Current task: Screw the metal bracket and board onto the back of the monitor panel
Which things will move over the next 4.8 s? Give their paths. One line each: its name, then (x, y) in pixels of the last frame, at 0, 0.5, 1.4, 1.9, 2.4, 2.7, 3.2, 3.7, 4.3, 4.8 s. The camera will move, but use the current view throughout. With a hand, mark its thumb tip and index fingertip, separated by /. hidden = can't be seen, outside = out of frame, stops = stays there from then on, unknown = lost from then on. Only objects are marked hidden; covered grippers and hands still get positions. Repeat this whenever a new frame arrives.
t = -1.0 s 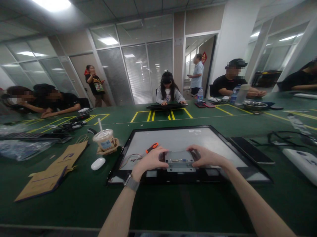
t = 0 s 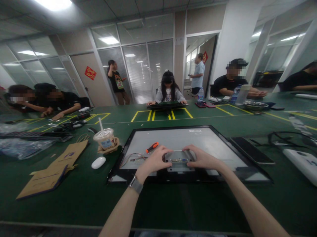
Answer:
orange and black screwdriver: (151, 149) (152, 148) (153, 148) (183, 145) (204, 140) (199, 143) (194, 147) (191, 147) (196, 145) (201, 143)
left hand: (171, 166)/(174, 153) (163, 148)/(165, 144) (149, 149)/(151, 151) (178, 151)/(180, 145) (160, 149)/(162, 144) (161, 151)/(162, 146) (161, 151)/(162, 146) (161, 151)/(162, 147) (168, 149)/(169, 148) (186, 166)/(187, 166)
right hand: (189, 164)/(183, 152) (189, 163)/(184, 156) (188, 161)/(185, 158) (181, 148)/(176, 143) (206, 133)/(209, 127) (198, 138)/(204, 129) (192, 143)/(196, 133) (190, 145)/(193, 133) (195, 141)/(200, 131) (201, 137)/(208, 128)

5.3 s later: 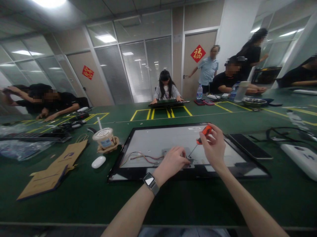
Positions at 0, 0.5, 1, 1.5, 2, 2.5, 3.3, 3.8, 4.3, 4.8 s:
orange and black screwdriver: (201, 140) (201, 140) (199, 140) (194, 143) (193, 143) (192, 143) (194, 145) stops
left hand: (188, 163)/(190, 163) (188, 163)/(190, 163) (188, 162)/(188, 164) (166, 144)/(167, 144) (160, 144)/(161, 141) (163, 148)/(165, 146) stops
right hand: (200, 134)/(208, 124) (200, 134)/(207, 124) (198, 135)/(204, 125) (193, 140)/(196, 130) (192, 141)/(194, 132) (195, 136)/(192, 130) (193, 138)/(193, 133) (197, 137)/(193, 131) (200, 135)/(194, 131) (198, 136)/(196, 133)

